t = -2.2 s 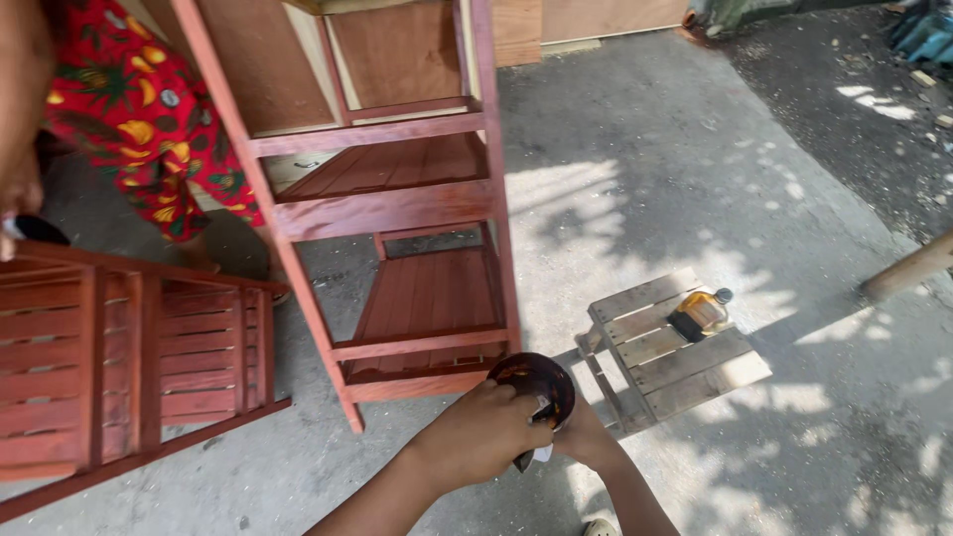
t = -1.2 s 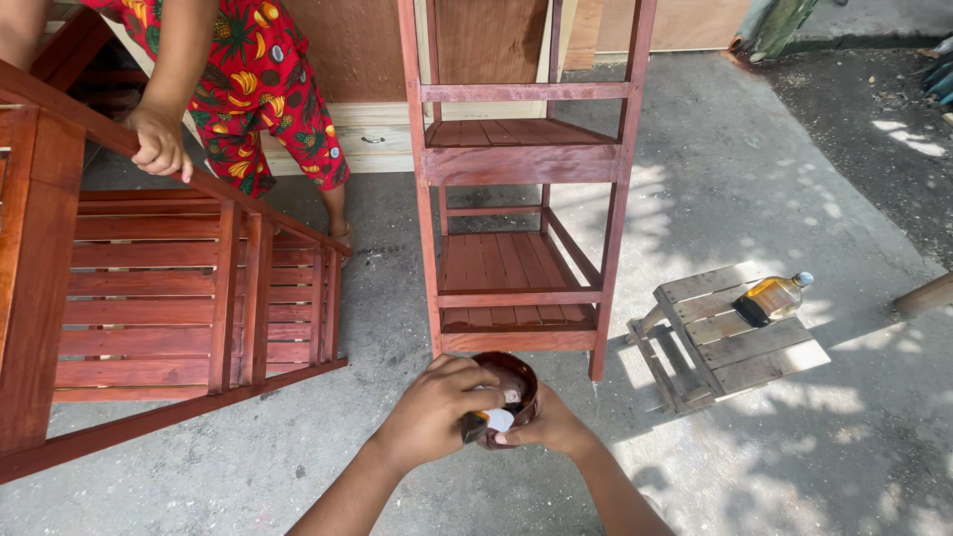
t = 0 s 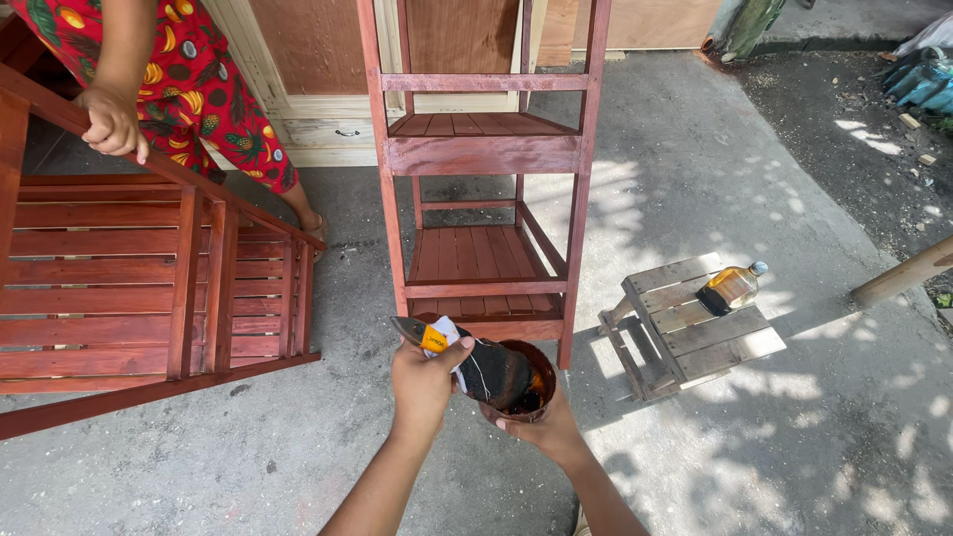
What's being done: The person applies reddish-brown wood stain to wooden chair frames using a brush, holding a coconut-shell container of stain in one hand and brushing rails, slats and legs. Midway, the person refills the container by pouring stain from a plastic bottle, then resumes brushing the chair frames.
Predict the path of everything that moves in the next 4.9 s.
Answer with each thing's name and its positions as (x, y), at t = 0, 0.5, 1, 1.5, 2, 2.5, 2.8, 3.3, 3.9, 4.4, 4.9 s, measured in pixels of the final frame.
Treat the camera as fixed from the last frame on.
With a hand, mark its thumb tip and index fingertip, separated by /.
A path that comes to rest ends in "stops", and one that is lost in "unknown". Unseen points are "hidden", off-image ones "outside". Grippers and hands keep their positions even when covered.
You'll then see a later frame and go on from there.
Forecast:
paintbrush with black and yellow handle: (462, 354) (481, 366) (493, 381) (520, 394) (432, 359) (402, 325) (428, 285) (406, 242) (423, 299) (414, 262) (417, 291)
cut plastic bottle cup of stain: (520, 383) (516, 393) (511, 415) (521, 393) (519, 366) (518, 329) (530, 315) (534, 289) (542, 293) (540, 296) (547, 304)
left hand: (466, 340)/(456, 341) (501, 364)/(491, 370) (506, 405)/(488, 389) (511, 403)/(521, 379) (455, 358)/(437, 344) (400, 340)/(405, 318) (436, 302)/(440, 292) (427, 254)/(426, 246) (437, 303)/(435, 295) (433, 271)/(432, 264) (424, 283)/(418, 283)
right hand: (493, 418)/(519, 357) (489, 441)/(493, 388) (482, 454)/(488, 395) (506, 440)/(506, 378) (505, 400)/(510, 357) (505, 360)/(509, 336) (514, 345)/(523, 316) (530, 317)/(527, 290) (540, 319)/(535, 299) (538, 323)/(533, 303) (543, 331)/(540, 312)

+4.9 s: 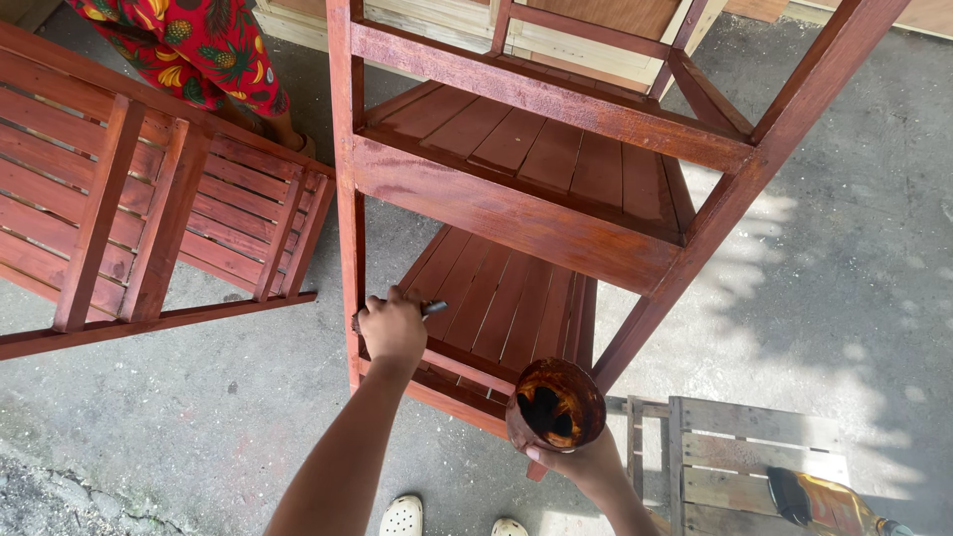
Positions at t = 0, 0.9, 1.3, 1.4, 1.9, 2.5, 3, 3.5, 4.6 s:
paintbrush with black and yellow handle: (399, 314) (525, 354) (529, 367) (487, 354) (390, 309) (484, 368) (506, 335) (491, 387) outside
cut plastic bottle cup of stain: (555, 408) (616, 397) (622, 399) (624, 402) (633, 407) (653, 437) (656, 462) (658, 462) outside
left hand: (413, 306)/(406, 302) (543, 364)/(522, 356) (543, 374)/(523, 363) (502, 361)/(480, 347) (405, 312)/(389, 310) (503, 366)/(489, 368) (518, 346)/(497, 330) (500, 397)/(491, 388) outside
right hand: (528, 451)/(544, 409) (586, 434)/(598, 404) (585, 431)/(598, 404) (589, 432)/(599, 407) (605, 442)/(620, 404) (621, 470)/(634, 433) (623, 494)/(642, 455) (623, 494)/(647, 450) outside

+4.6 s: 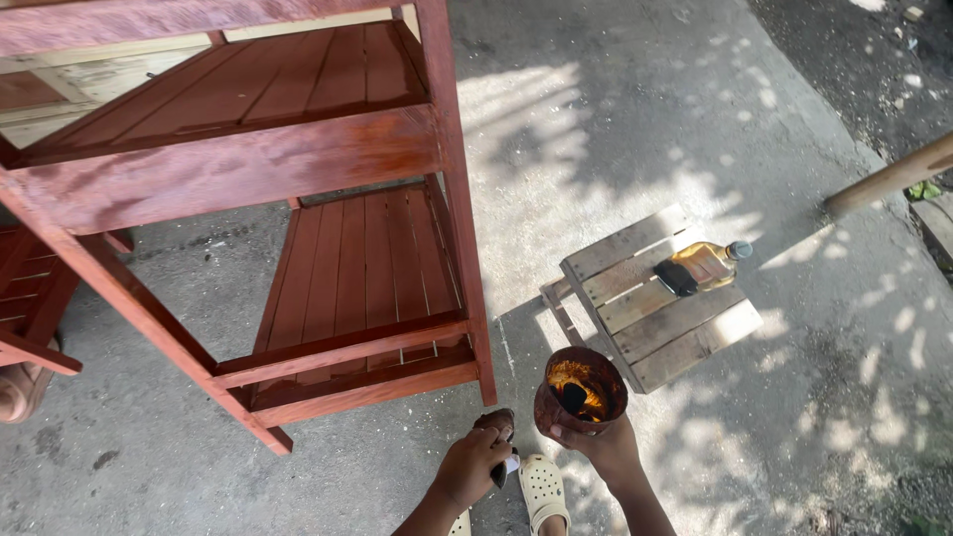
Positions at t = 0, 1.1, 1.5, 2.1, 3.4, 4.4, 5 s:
paintbrush with black and yellow handle: (499, 450) (485, 376) (469, 331) (516, 399) (454, 234) outside hidden
cut plastic bottle cup of stain: (581, 392) (571, 362) (568, 323) (568, 300) (577, 234) outside outside
left hand: (503, 459)/(511, 447) (486, 377)/(490, 361) (472, 330)/(474, 309) (529, 405)/(532, 390) (459, 246)/(459, 233) outside unknown
right hand: (555, 430)/(573, 390) (547, 407)/(595, 339) (547, 373)/(573, 315) (553, 350)/(579, 288) (560, 286)/(590, 209) outside outside

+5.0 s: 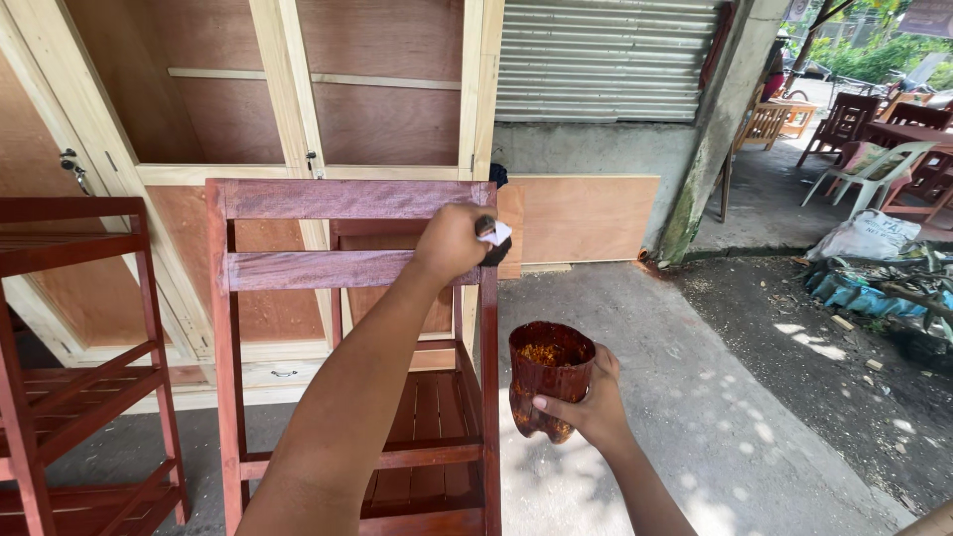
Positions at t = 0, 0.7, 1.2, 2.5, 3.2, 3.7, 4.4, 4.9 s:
paintbrush with black and yellow handle: (493, 235) (454, 129) (322, 200) (264, 247) (263, 273) (364, 277) (457, 501) (346, 497)
cut plastic bottle cup of stain: (549, 378) (546, 333) (513, 334) (508, 379) (512, 386) (543, 401) (569, 479) (523, 502)
left hand: (502, 232)/(513, 210) (472, 120)/(463, 99) (343, 184)/(326, 191) (276, 243)/(262, 235) (276, 266)/(249, 262) (391, 288)/(379, 253) (477, 502)/(471, 502) (354, 492)/(347, 490)
right hand: (532, 404)/(563, 347) (526, 353)/(564, 302) (495, 352)/(525, 307) (490, 399)/(521, 354) (492, 408)/(520, 365) (522, 421)/(554, 382) (549, 494)/(575, 475) (507, 528)/(532, 485)

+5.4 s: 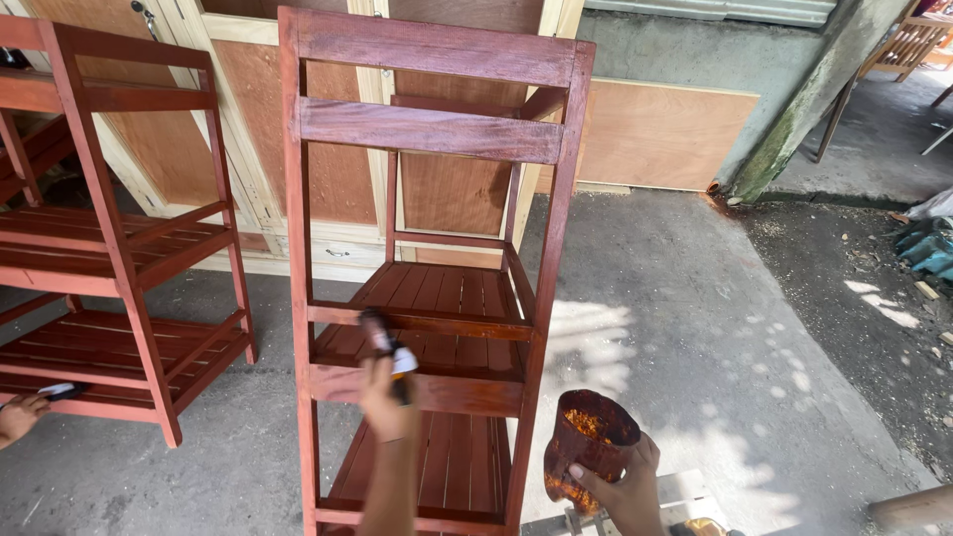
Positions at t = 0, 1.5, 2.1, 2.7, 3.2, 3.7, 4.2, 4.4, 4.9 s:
paintbrush with black and yellow handle: (392, 354) (357, 443) (463, 421) (383, 525) outside outside outside outside outside
cut plastic bottle cup of stain: (590, 447) outside outside outside outside outside outside outside outside
left hand: (404, 366)/(399, 350) (363, 444)/(361, 442) (468, 429)/(463, 423) (392, 525)/(382, 530) outside outside outside outside outside
right hand: (570, 469)/(595, 435) outside/(574, 525) outside/(574, 518) outside outside outside outside outside outside

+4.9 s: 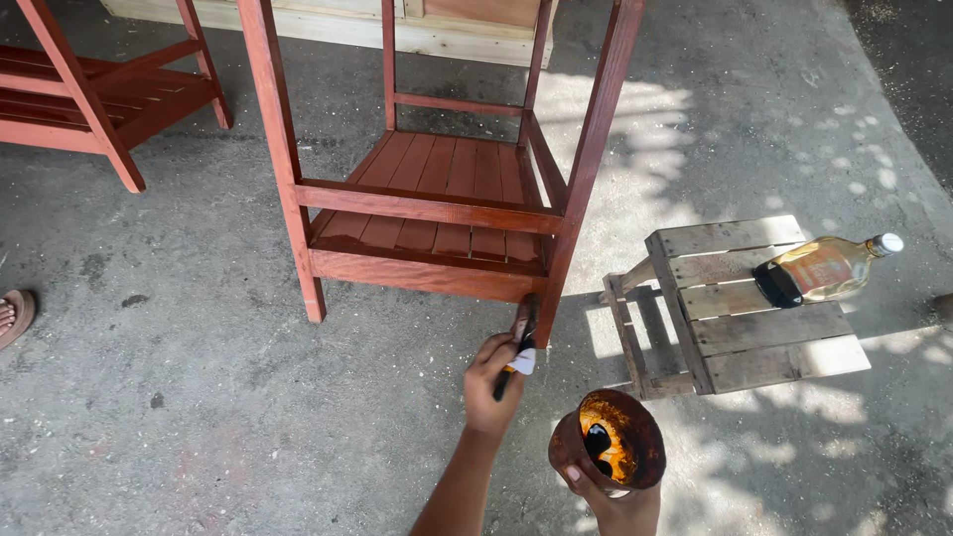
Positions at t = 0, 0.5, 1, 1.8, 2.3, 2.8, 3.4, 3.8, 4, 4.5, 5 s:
paintbrush with black and yellow handle: (518, 348) (365, 309) (382, 295) (476, 316) (259, 322) (307, 250) (307, 266) (342, 330) (370, 351) (307, 226) (481, 293)
cut plastic bottle cup of stain: (609, 445) (596, 436) (589, 435) (620, 443) (545, 415) (484, 369) (445, 341) (407, 337) (413, 345) (494, 387) (523, 389)
left hand: (526, 360)/(520, 347) (373, 305)/(361, 306) (397, 295)/(389, 289) (478, 317)/(471, 311) (273, 318)/(256, 327) (317, 251)/(305, 246) (315, 274)/(304, 256) (327, 346)/(342, 320) (350, 357)/(370, 340) (321, 237)/(308, 219) (495, 298)/(488, 287)
right hand: (573, 465)/(612, 423) (563, 462)/(599, 420) (555, 460)/(590, 418) (585, 470)/(620, 431) (513, 444)/(549, 392) (454, 398)/(494, 340) (415, 376)/(466, 325) (393, 383)/(435, 310) (391, 396)/(439, 321) (464, 423)/(525, 369) (492, 422)/(542, 376)

